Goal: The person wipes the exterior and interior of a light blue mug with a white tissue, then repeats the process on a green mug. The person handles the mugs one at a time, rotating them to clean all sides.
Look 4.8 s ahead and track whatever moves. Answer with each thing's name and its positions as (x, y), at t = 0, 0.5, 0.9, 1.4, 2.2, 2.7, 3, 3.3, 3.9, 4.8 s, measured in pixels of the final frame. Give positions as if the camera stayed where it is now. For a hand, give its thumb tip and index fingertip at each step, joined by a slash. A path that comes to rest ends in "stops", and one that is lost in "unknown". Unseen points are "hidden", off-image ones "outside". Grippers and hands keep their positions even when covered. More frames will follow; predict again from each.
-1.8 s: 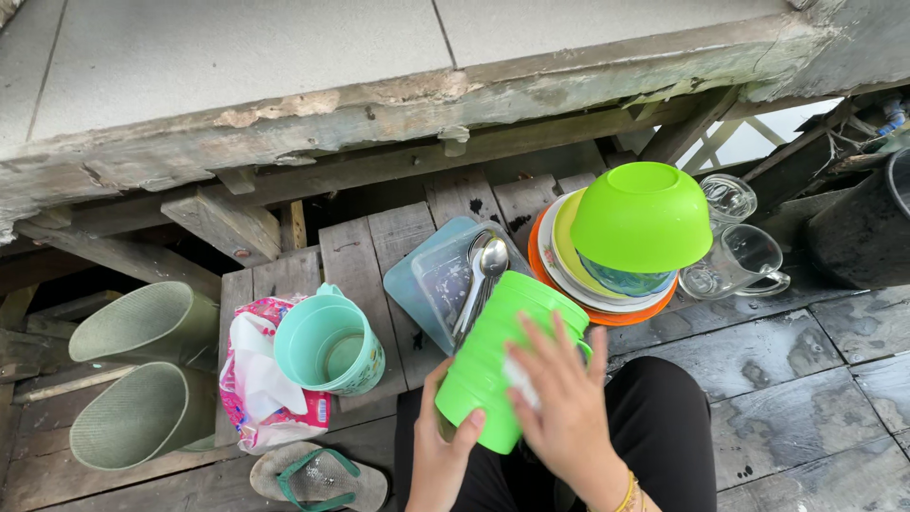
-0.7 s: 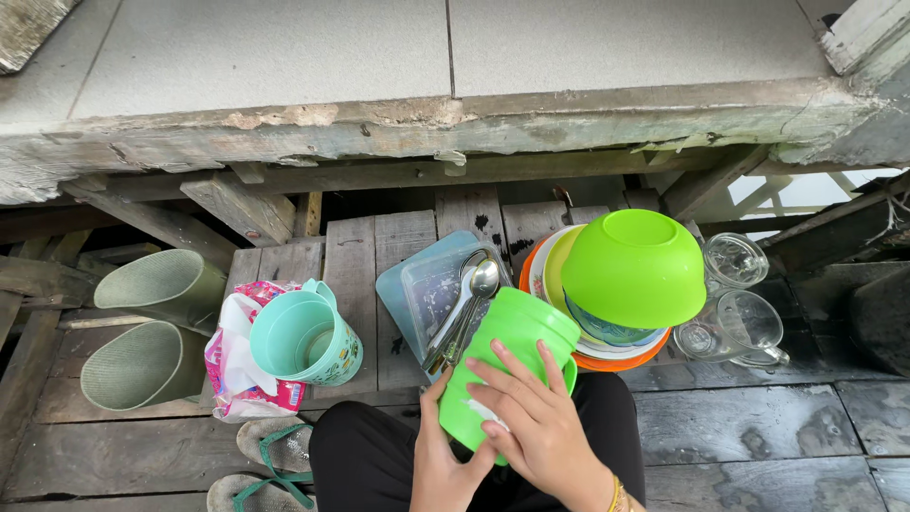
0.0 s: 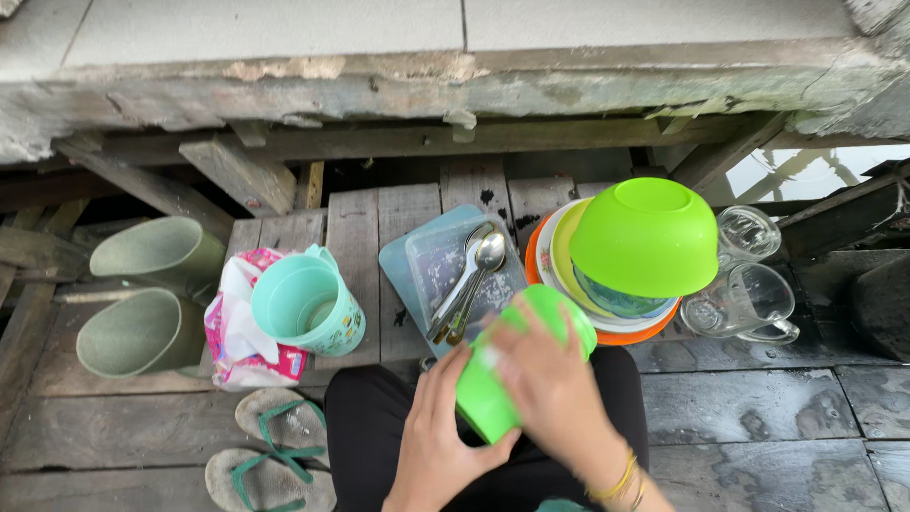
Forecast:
green ribbed plastic mug: (519, 363) (504, 338) (508, 345) (504, 381) (503, 360) (498, 351) (493, 359) (511, 357) (505, 359) (502, 375)
crumpled white tissue: (492, 357) (466, 360) (469, 359) (548, 329) (582, 353) (486, 381) (525, 330) (466, 395) (465, 379) (575, 346)
left hand: (511, 430)/(464, 349) (495, 400)/(444, 327) (500, 412)/(450, 340) (502, 448)/(457, 377) (468, 388)/(436, 343) (486, 399)/(426, 343) (496, 410)/(430, 341) (504, 420)/(435, 341) (503, 428)/(419, 344) (503, 445)/(425, 354)
right hand: (499, 361)/(490, 331) (482, 359)/(463, 335) (483, 367)/(462, 337) (540, 322)/(540, 305) (573, 339)/(570, 322) (493, 380)/(478, 354) (534, 329)/(519, 312) (473, 393)/(453, 363) (476, 376)/(460, 350) (569, 333)/(561, 317)

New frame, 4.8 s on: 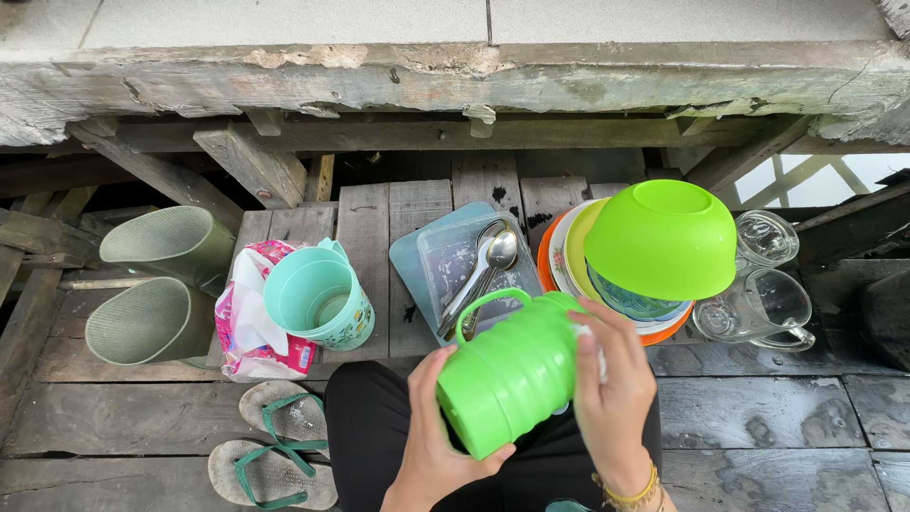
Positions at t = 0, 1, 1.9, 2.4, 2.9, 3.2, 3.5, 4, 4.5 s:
green ribbed plastic mug: (515, 373) (527, 356) (506, 352) (503, 341) (508, 350) (507, 359) (512, 353) (520, 364) (516, 366)
crumpled white tissue: (590, 346) (533, 365) (540, 342) (479, 410) (496, 398) (556, 343) (513, 381) (545, 349) (548, 352)
left hand: (514, 443)/(438, 350) (522, 420)/(456, 345) (510, 424)/(441, 371) (513, 415)/(429, 356) (513, 423)/(436, 354) (506, 428)/(429, 352) (515, 417)/(439, 351) (521, 441)/(488, 375) (517, 437)/(470, 382)
right hand: (585, 332)/(577, 317) (533, 369)/(537, 322) (551, 363)/(550, 336) (496, 439)/(479, 413) (509, 422)/(494, 393) (560, 367)/(560, 343) (523, 404)/(517, 380) (560, 371)/(556, 345) (561, 365)/(558, 348)

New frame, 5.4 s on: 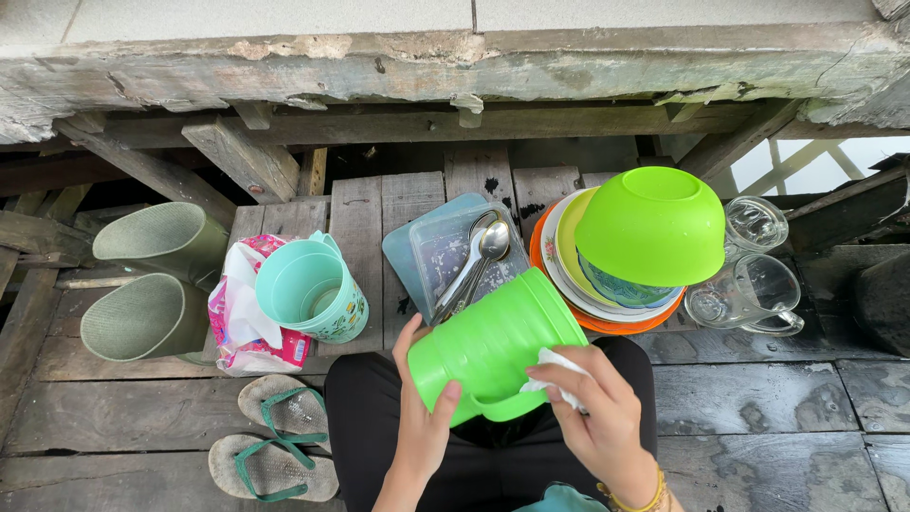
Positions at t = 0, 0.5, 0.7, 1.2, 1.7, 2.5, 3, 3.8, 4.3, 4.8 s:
green ribbed plastic mug: (496, 346) (495, 347) (499, 347) (500, 345) (494, 348) (508, 359) (497, 371) (480, 356) (482, 350) (491, 351)
crumpled white tissue: (557, 377) (553, 372) (515, 384) (497, 379) (504, 375) (591, 342) (516, 429) (508, 396) (469, 390) (467, 389)
left hand: (454, 381)/(418, 319) (484, 392)/(425, 338) (495, 398)/(432, 341) (503, 406)/(438, 352) (493, 406)/(423, 354) (492, 439)/(440, 345) (511, 437)/(450, 318) (504, 393)/(446, 338) (495, 379)/(449, 346) (500, 382)/(458, 352)
right hand: (548, 383)/(537, 369) (542, 375)/(567, 356) (510, 399)/(518, 382) (497, 401)/(505, 379) (502, 397)/(507, 379) (572, 344)/(579, 339) (506, 438)/(519, 412) (546, 436)/(505, 382) (517, 430)/(481, 385) (506, 413)/(481, 387)

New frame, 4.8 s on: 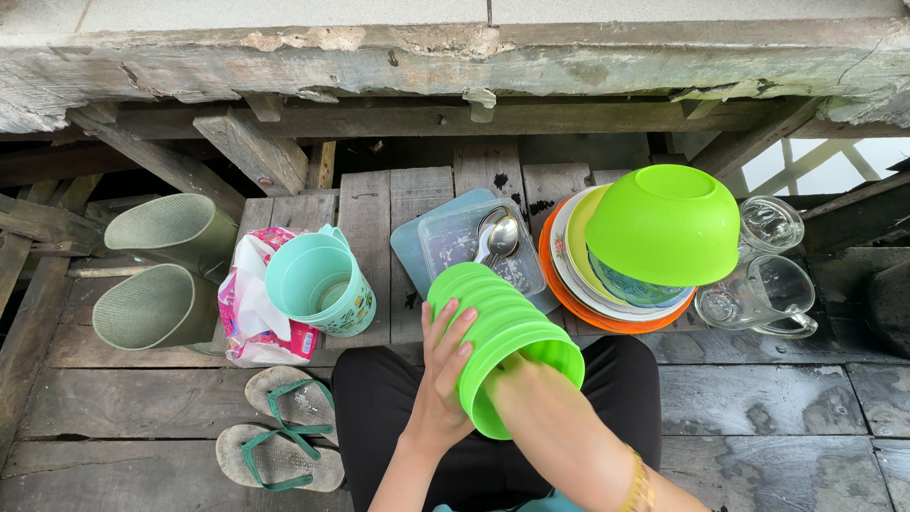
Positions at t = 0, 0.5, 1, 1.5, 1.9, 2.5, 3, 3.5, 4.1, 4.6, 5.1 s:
green ribbed plastic mug: (503, 348) (489, 344) (494, 337) (486, 342) (501, 336) (496, 332) (497, 375) (504, 343) (493, 361) (494, 360) (488, 382)
crumpled white tissue: (479, 386) (477, 384) (503, 386) (506, 380) (507, 382) (510, 367) (524, 403) hidden hidden hidden (533, 414)
left hand: (511, 380)/(471, 349) (496, 374)/(451, 342) (508, 364)/(476, 328) (510, 380)/(467, 324) (524, 367)/(481, 332) (524, 366)/(477, 316) (494, 434)/(491, 316) (544, 435)/(479, 330) (491, 402)/(435, 395) (503, 398)/(443, 393) (464, 387)/(427, 369)
right hand: (516, 411)/(491, 384) (499, 440)/(474, 390) (488, 435)/(487, 382) (520, 418)/(501, 385) (479, 436)/(496, 375) (500, 407)/(500, 370) (530, 449)/(518, 416) (501, 400)/(533, 390) (484, 425)/(508, 400) (502, 425)/(517, 399) (544, 455)/(534, 425)

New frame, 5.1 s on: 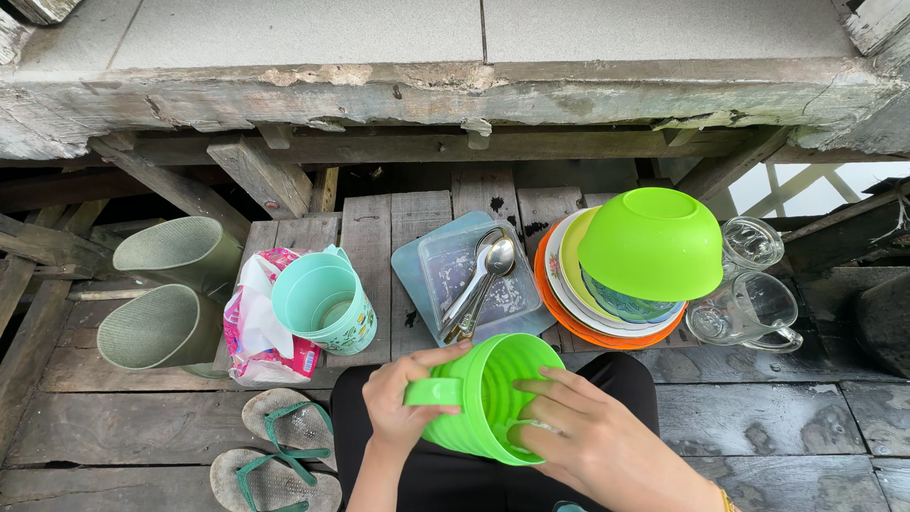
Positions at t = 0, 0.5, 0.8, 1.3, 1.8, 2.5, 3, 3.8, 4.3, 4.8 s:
green ribbed plastic mug: (488, 398) (512, 357) (493, 362) (484, 361) (475, 358) (482, 369) (489, 368) (499, 368) (478, 361) (487, 370)
crumpled white tissue: (532, 430) (512, 430) (499, 430) (504, 411) (505, 404) (518, 400) (499, 414) (499, 404) (503, 390) (502, 414)
left hand: (465, 402)/(428, 385) (530, 419)/(474, 352) (507, 388)/(456, 352) (507, 383)/(466, 362) (495, 391)/(457, 358) (492, 418)/(463, 337) (497, 419)/(474, 339) (527, 396)/(461, 349) (503, 399)/(448, 336) (500, 419)/(467, 338)
right hand: (544, 470)/(534, 440) (505, 423)/(539, 414) (479, 455)/(483, 401) (489, 458)/(496, 408) (539, 447)/(502, 406) (536, 443)/(514, 406) (513, 454)/(492, 420) (482, 425)/(502, 408) (498, 457)/(502, 397) (492, 476)/(490, 420)

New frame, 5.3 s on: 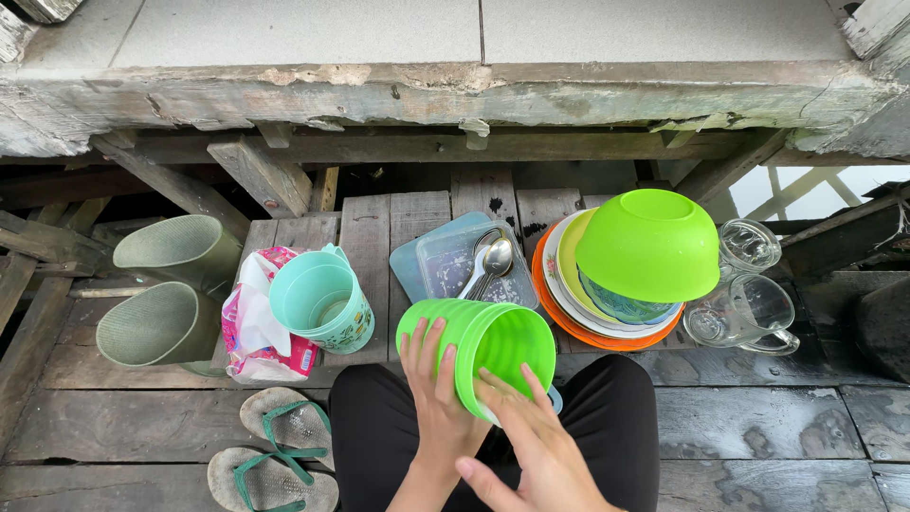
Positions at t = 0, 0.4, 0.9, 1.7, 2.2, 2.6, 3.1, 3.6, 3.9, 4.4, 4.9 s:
green ribbed plastic mug: (478, 357) (483, 377) (481, 374) (469, 387) (493, 346) (482, 353) (485, 381) (465, 413) (478, 381) (441, 404) (334, 428)
crumpled white tissue: (491, 415) (493, 420) (498, 407) (507, 418) (528, 397) (515, 385) (517, 413) (511, 444) (547, 369) (504, 342) (413, 441)
left hand: (510, 376)/(452, 348) (482, 431)/(466, 333) (485, 422)/(456, 328) (456, 446)/(456, 322) (507, 416)/(478, 398) (454, 408)/(439, 384) (425, 406)/(433, 380) (402, 382)/(430, 375) (420, 377)/(441, 367) (383, 403)/(402, 383) (271, 487)/(296, 469)
right hand: (464, 466)/(479, 389) (494, 482)/(488, 429) (490, 453)/(485, 414) (494, 454)/(502, 431) (495, 391)/(521, 390) (507, 419)/(507, 392) (503, 457)/(512, 423) (497, 493)/(511, 462) (556, 372)/(553, 361) (507, 352)/(498, 341) (373, 450)/(365, 373)

